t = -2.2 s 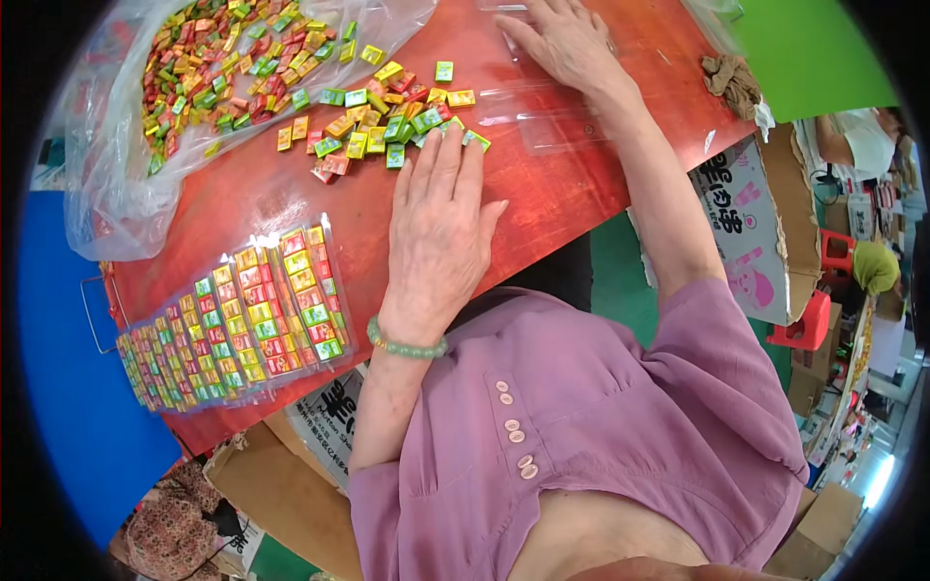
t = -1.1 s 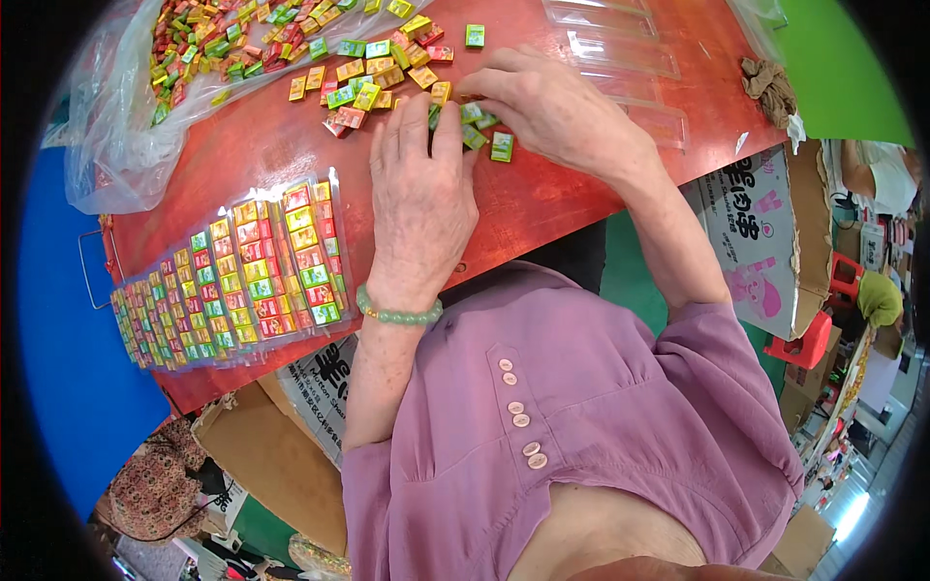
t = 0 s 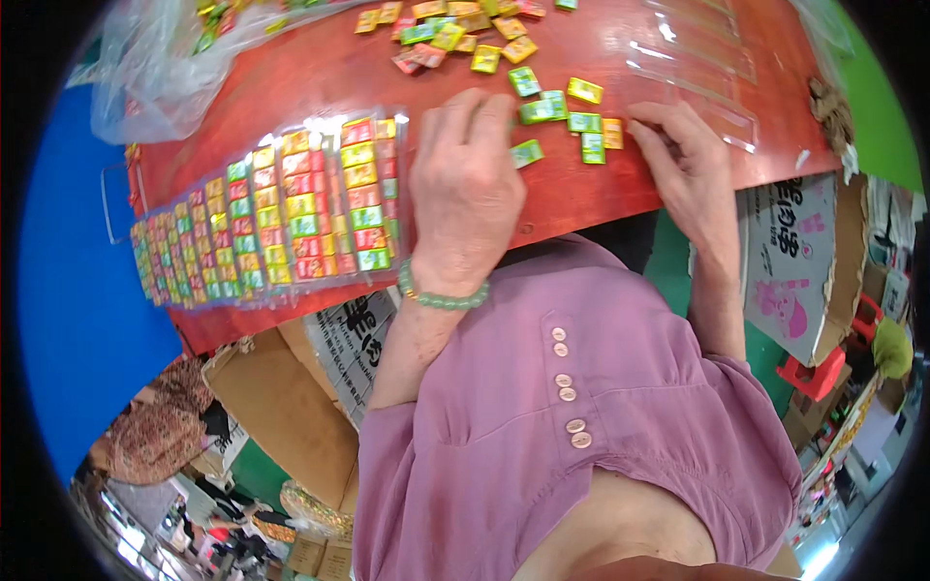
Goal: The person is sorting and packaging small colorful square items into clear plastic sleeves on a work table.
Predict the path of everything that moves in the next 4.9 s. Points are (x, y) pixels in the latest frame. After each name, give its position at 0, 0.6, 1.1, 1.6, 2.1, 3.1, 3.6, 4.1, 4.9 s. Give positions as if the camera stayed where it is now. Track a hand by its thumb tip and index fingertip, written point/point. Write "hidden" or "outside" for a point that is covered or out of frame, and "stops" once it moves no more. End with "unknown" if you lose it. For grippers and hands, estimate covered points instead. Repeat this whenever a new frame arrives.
bunch of colorful candies: hidden hidden hidden outside outside outside outside (441, 16) (478, 54)
left hand: (489, 126)/(504, 101) (486, 165)/(493, 119) (478, 162)/(471, 116) (550, 164)/(500, 102) (563, 166)/(517, 112) (559, 176)/(524, 117) (549, 163)/(516, 109) (538, 157)/(508, 105) (517, 155)/(490, 107)
right hand: (637, 128)/(631, 113) (634, 157)/(623, 124) (615, 145)/(607, 107) (553, 81)/(540, 32) outside outside outside (485, 9)/outside (574, 134)/(552, 98)

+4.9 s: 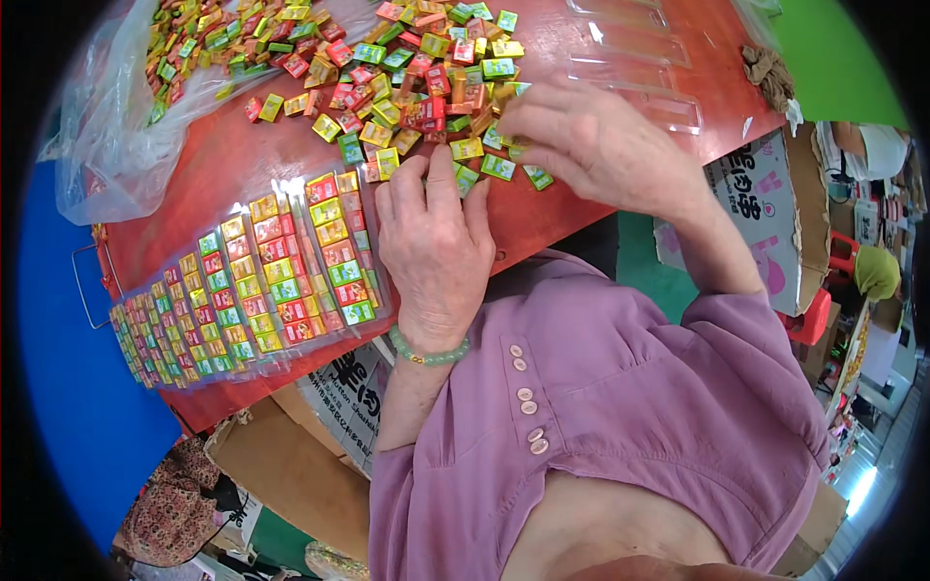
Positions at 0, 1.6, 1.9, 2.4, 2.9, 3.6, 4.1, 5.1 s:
red wrapped candy: (582, 150) (582, 150) (582, 150) (582, 150) (582, 150) (588, 149) (569, 180) hidden
orange wrapped candy: (560, 150) (560, 150) (560, 150) (560, 150) (560, 150) (569, 149) (549, 176) (520, 214)
green wrapped candy: (538, 176) (538, 176) (538, 176) (538, 176) (538, 176) (538, 176) (529, 179) (498, 223)
yellow wrapped candy: hidden (573, 184) (562, 188) (524, 224) (489, 225) stops
left hand: (475, 186)/(442, 145) (504, 228)/(512, 189) (497, 227)/(504, 190) (471, 244)/(473, 201) (475, 250)/(471, 202) (478, 246)/(470, 203) (480, 241)/(471, 202) (490, 246)/(479, 199)
right hand: (526, 156)/(500, 125) (575, 196)/(574, 167) (555, 206)/(564, 179) (523, 248)/(524, 211) (511, 250)/(492, 213) (573, 165)/(577, 130) (543, 198)/(543, 154) (517, 231)/(499, 198)

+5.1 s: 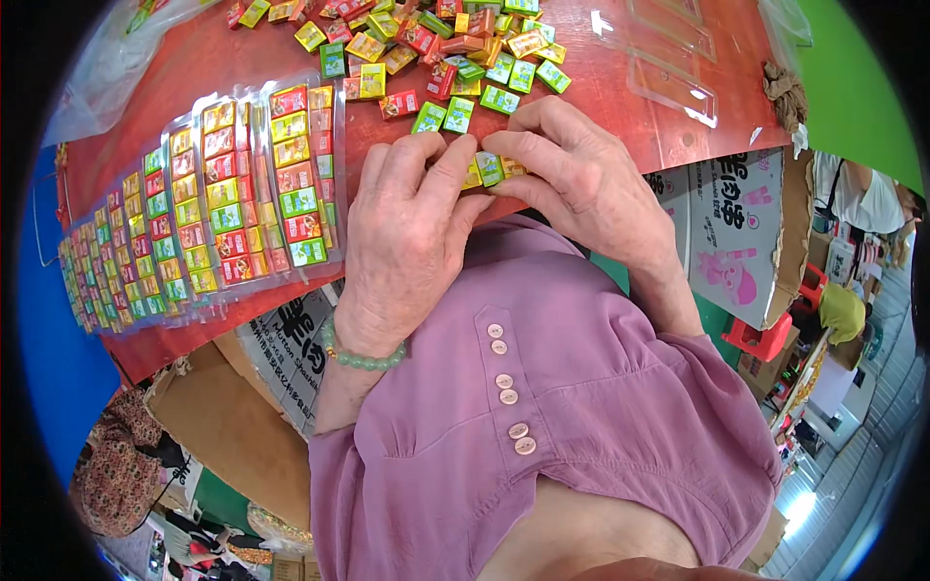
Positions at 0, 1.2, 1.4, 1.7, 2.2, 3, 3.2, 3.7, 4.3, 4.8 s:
yellow wrapped candy: (471, 174) (456, 162) (458, 161) (453, 164) (456, 168) (461, 173) (462, 174) (466, 177) (472, 173) hidden
green wrapped candy: (500, 100) (562, 135) (556, 146) (553, 150) (553, 154) (553, 154) (553, 154) (553, 154) (560, 148) (629, 119)
orange wrapped candy: hidden hidden hidden hidden (524, 43) (584, 95) (578, 94) (575, 140) (575, 143) (628, 127)
left hand: (472, 197)/(470, 140) (495, 197)/(490, 139) (494, 189)/(489, 140) (491, 185)/(485, 139) (485, 189)/(485, 143) unknown
right hand: (505, 185)/(492, 143) (557, 142)/(557, 112) (546, 161)/(553, 127) (554, 160)/(551, 128) (537, 57)/(536, 28) (587, 90)/(578, 75) (583, 85)/(575, 74) (577, 153)/(571, 119) (552, 167)/(539, 126) (535, 183)/(531, 145)

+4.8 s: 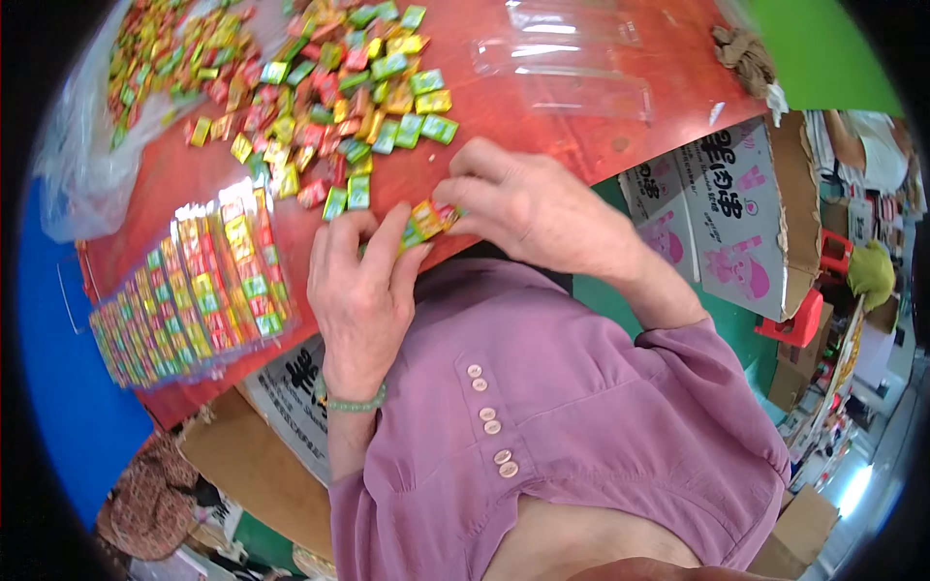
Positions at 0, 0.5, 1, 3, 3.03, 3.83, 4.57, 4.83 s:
clear plastic sleeve: (584, 94) (584, 94) (585, 86) (336, 232) (314, 247) (244, 254) (239, 262) (239, 262)
red wrapped candy: (443, 212) (575, 95) (613, 92) (342, 239) (318, 244) hidden hidden hidden
orange wrapped candy: (426, 219) (556, 94) (599, 88) hidden hidden hidden hidden hidden
green wrapped candy: (411, 232) (535, 99) (582, 89) hidden hidden hidden hidden hidden
green wrapped candy: (531, 145) (597, 100) (631, 96) hidden hidden hidden hidden hidden
orange wrapped candy: (548, 150) (599, 124) (643, 104) hidden hidden hidden hidden hidden
left hand: (415, 248)/(403, 209) (530, 122)/(523, 91) (580, 108)/(567, 84) (368, 278)/(328, 243) (351, 283)/(306, 252) (292, 263)/(244, 244) (303, 258)/(255, 232) (361, 240)/(323, 192)
right hand: (462, 230)/(447, 196) (574, 123)/(572, 86) (613, 112)/(611, 78) (498, 223)/(495, 191) (495, 224)/(491, 191) (460, 233)/(448, 204) (331, 205)/(299, 146) (373, 204)/(329, 156)

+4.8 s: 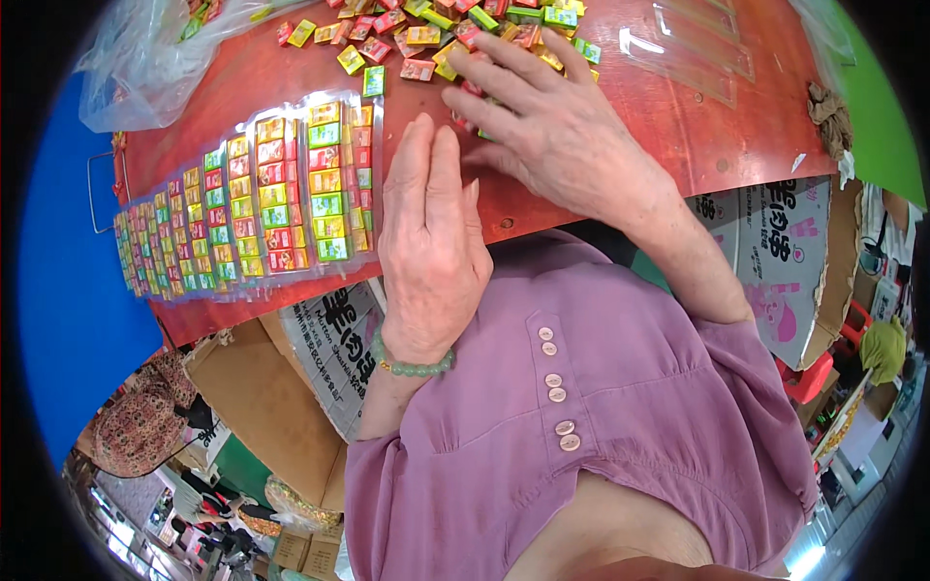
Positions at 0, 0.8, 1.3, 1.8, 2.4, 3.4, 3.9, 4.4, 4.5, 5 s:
yellow wrapped candy: hidden (540, 112) (540, 112) (540, 112) (540, 112) (530, 112) (534, 126) (532, 137) (534, 138) (560, 140)
green wrapped candy: hidden hidden (601, 112) (594, 150) (572, 134) (565, 124) (561, 119) (572, 131) (574, 133) (584, 145)
red wrapped candy: hidden (502, 111) (502, 111) (502, 111) (514, 108) (480, 144) (476, 137) stops
red wrapped candy: hidden hidden hidden (494, 157) hidden (468, 156) (466, 162) (464, 168) (474, 173) (524, 163)
left hand: (469, 187)/(445, 128) (479, 107)/(469, 32) (499, 150)/(487, 83) (497, 169)/(485, 122) (515, 129)/(500, 94) (475, 165)/(462, 93) (464, 176)/(461, 125) (463, 179)/(455, 135) (471, 186)/(465, 140) (519, 176)/(516, 142)
right hand: (480, 155)/(449, 94) (553, 173)/(547, 105) (588, 141)/(596, 93) (580, 157)/(582, 132) (567, 143)/(564, 117) (565, 121)/(544, 94) (562, 127)/(536, 99) (560, 139)/(533, 119) (565, 142)/(539, 119) (591, 164)/(570, 125)

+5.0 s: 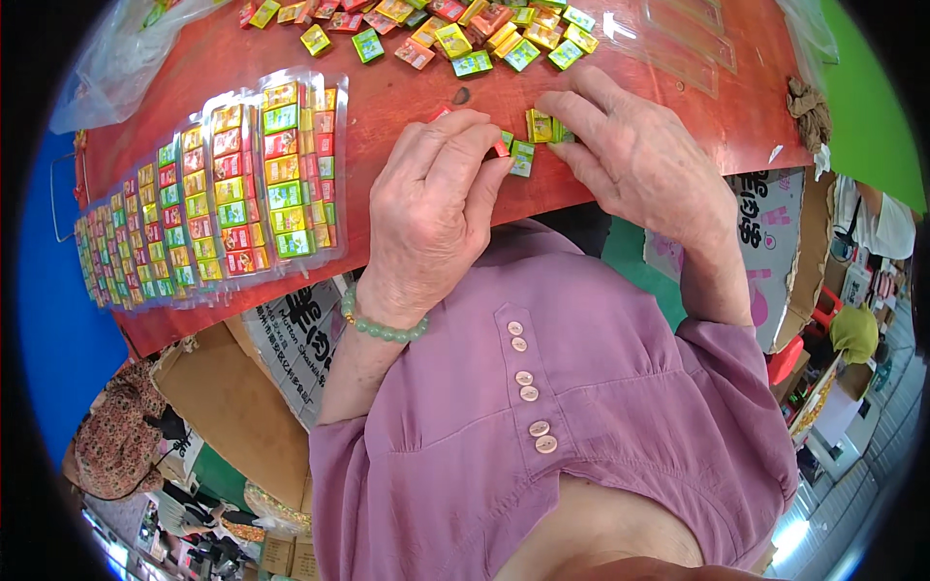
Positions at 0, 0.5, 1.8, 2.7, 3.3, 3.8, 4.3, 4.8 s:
green wrapped candy: (503, 142) (503, 142) (437, 166) (444, 162) (430, 135) (447, 138) (463, 141) (475, 149)
green wrapped candy: (520, 158) (520, 158) (520, 158) (520, 158) (520, 158) (520, 158) (550, 138) (554, 132)
yellow wrapped candy: (539, 125) (539, 131) (541, 141) (543, 137) (557, 166) (555, 170) (582, 145) (589, 135)
green wrapped candy: (561, 131) (560, 136) (562, 140) (563, 139) (575, 166) (564, 177) (594, 153) (600, 141)
red wrapped candy: (440, 115) (440, 115) (440, 115) (440, 115) (449, 122) (465, 125) (497, 154) (500, 142)
red wrapped candy: (498, 148) hidden hidden hidden hidden (408, 136) (443, 151) (454, 160)
left hand: (492, 163)/(491, 126) (470, 187)/(475, 137) (424, 174)/(416, 144) (435, 184)/(420, 137) (426, 158)/(417, 104) (460, 148)/(459, 101) (482, 169)/(489, 130) (483, 180)/(478, 104)
right hand: (568, 151)/(547, 110) (567, 151)/(544, 109) (559, 157)/(542, 120) (556, 159)/(539, 112) (565, 187)/(555, 146) (519, 198)/(538, 137) (551, 160)/(559, 120) (556, 163)/(567, 109)

